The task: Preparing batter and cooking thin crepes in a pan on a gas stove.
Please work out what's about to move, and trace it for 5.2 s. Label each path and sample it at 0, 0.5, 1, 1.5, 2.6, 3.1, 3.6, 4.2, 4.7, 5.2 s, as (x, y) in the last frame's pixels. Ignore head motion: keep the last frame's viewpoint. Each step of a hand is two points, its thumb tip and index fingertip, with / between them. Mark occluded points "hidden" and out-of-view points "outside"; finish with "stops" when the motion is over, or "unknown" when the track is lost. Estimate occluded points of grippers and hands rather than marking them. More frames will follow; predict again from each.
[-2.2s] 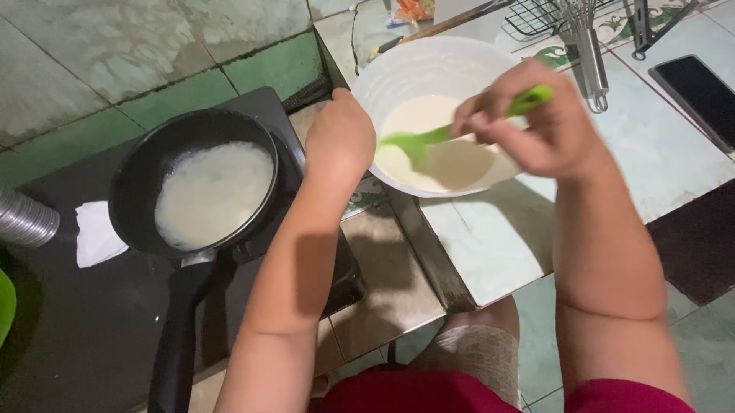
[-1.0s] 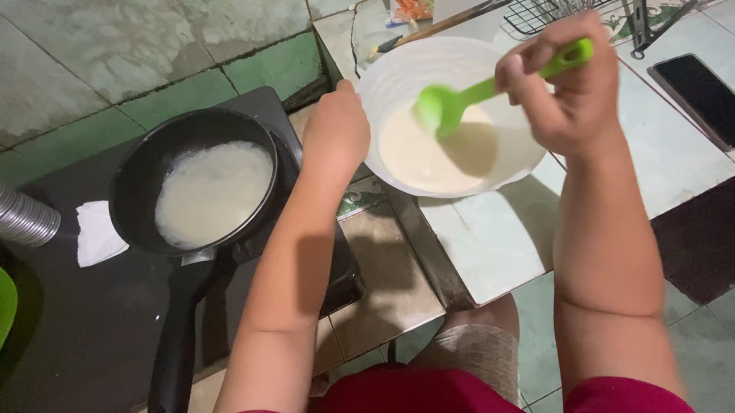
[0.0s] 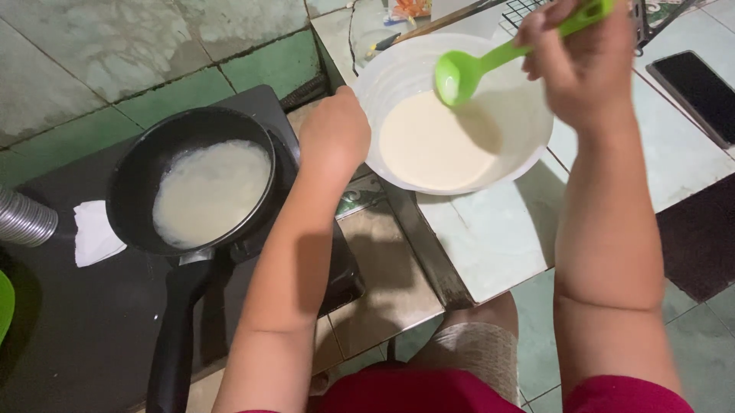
green plastic ladle: (508, 53) (473, 113) (487, 60) (556, 80) (534, 44) (520, 69) (426, 96) (493, 79) (423, 103) (450, 78)
left hand: (349, 113)/(345, 112) (350, 116)/(344, 110) (351, 112)/(346, 111) (353, 114)/(347, 111) (355, 117)/(347, 115) (356, 117)/(350, 114) (357, 117)/(351, 113) (357, 96)/(350, 111) (355, 116)/(349, 119) (358, 151)/(355, 153)
right hand: (546, 21)/(563, 19) (514, 83)/(528, 63) (532, 43)/(557, 32) (620, 46)/(648, 40) (602, 26)/(609, 17) (547, 38)/(567, 28) (435, 106)/(460, 97) (514, 64)/(533, 55) (446, 121)/(442, 106) (456, 91)/(463, 85)

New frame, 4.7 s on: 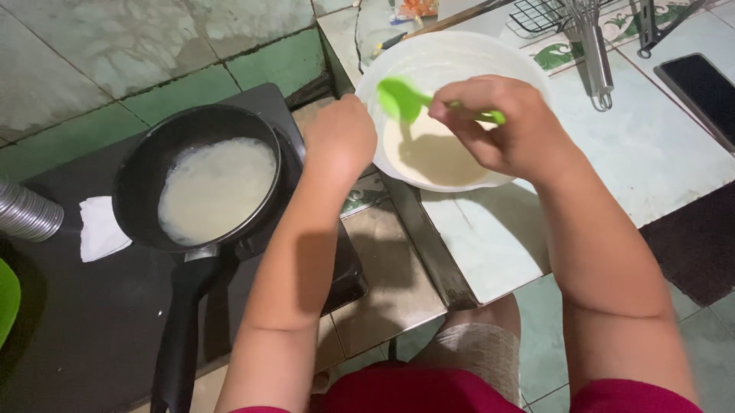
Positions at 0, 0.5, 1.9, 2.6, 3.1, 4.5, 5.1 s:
green plastic ladle: (427, 102) (455, 77) (490, 109) (455, 126) (448, 92) (438, 112) (456, 70)
white plastic mixing bowl: (454, 111) (450, 109) (470, 129) (467, 122) (463, 121) (461, 111) (456, 106)
left hand: (359, 115)/(353, 117) (361, 149)/(358, 151) (371, 119)/(357, 118) (365, 134)/(360, 133) (384, 164)/(371, 175) (362, 142)/(362, 146) (372, 152)/(369, 157)
right hand: (450, 119)/(447, 105) (460, 90)/(468, 84) (530, 89)/(548, 77) (484, 123)/(503, 115) (452, 108)/(460, 95) (479, 121)/(483, 115) (456, 102)/(463, 97)

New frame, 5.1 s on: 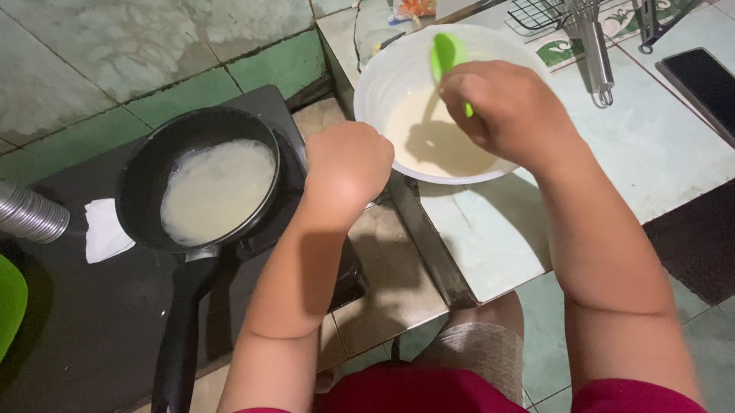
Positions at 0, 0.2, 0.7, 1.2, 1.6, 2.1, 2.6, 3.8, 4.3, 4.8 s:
green plastic ladle: (449, 69) (425, 101) (459, 74) (426, 109) (473, 89) (432, 104) (469, 102) (462, 122) (447, 82) (463, 115)
white plastic mixing bowl: (452, 104) (455, 106) (454, 112) (457, 110) (455, 124) (461, 122) (454, 115) (452, 107) stops
left hand: (369, 152)/(366, 157) (363, 157)/(366, 157) (381, 144)/(367, 160) (367, 149)/(363, 152) (367, 132)/(356, 148) (364, 146)/(353, 143) (364, 119)/(354, 130) (360, 120)/(348, 119) stops
right hand: (450, 101)/(456, 95) (455, 124)/(454, 116) (472, 101)/(470, 96) (456, 135)/(455, 131) (497, 98)/(504, 99) (456, 125)/(454, 123) (504, 106)/(516, 105) (516, 110)/(519, 115) (466, 97)/(459, 85) (508, 98)/(512, 106)

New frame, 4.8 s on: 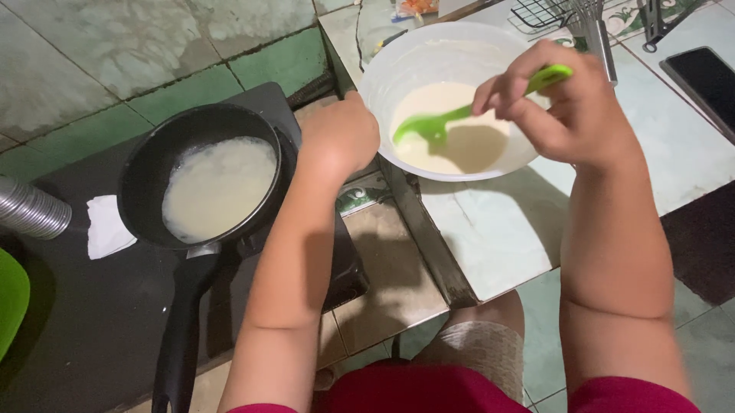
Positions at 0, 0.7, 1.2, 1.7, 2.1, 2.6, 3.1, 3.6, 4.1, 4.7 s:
green plastic ladle: (469, 111) (467, 82) (538, 90) (497, 73) (538, 82) (522, 87) (491, 58) (517, 64) (503, 87) (537, 48)
left hand: (361, 119)/(352, 114) (363, 120)/(353, 113) (363, 120)/(353, 114) (433, 163)/(369, 67) (433, 186)/(372, 54) (434, 185)/(370, 58) (433, 185)/(372, 57) (427, 187)/(370, 53) stops
right hand: (514, 94)/(517, 102) (493, 59)/(512, 47) (588, 16)/(595, 21) (535, 28)/(552, 22) (592, 13)/(583, 32) (565, 22)/(564, 19) (554, 25)/(561, 19) (552, 19)/(569, 17) (538, 30)/(552, 26) (626, 17)/outside

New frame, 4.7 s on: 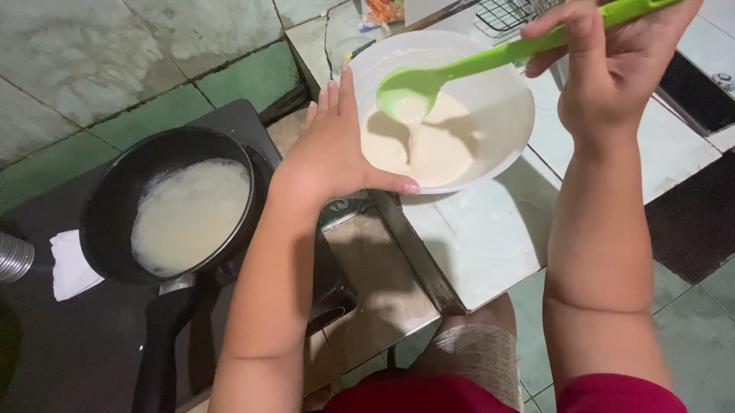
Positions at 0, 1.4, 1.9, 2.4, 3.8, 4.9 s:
green plastic ladle: (505, 54) (463, 77) (482, 72) (506, 73) (502, 55) (515, 71)
right hand: (586, 22)/outside (509, 29)/(524, 16) (515, 19)/outside (563, 35)/(545, 46) (545, 17)/outside outside

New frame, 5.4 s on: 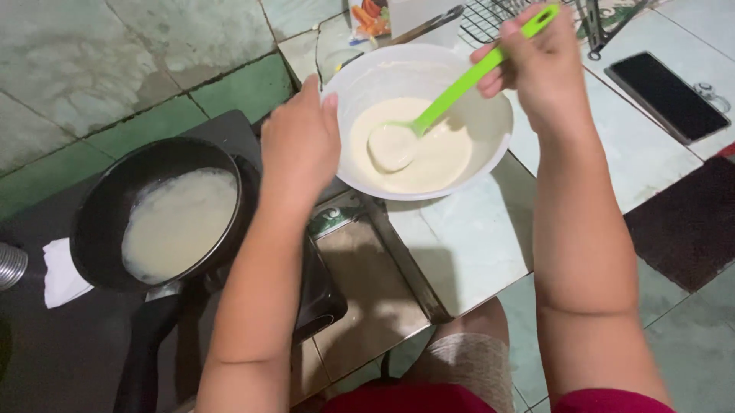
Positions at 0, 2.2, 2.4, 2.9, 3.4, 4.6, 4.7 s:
white plastic mixing bowl: (416, 122) outside stops
white paper tissue: (65, 273) (50, 303) (73, 291) outside outside outside outside
left hand: (342, 100)/(315, 87) (69, 313)/(64, 295) (108, 291)/(102, 296) outside outside outside outside/(33, 401)

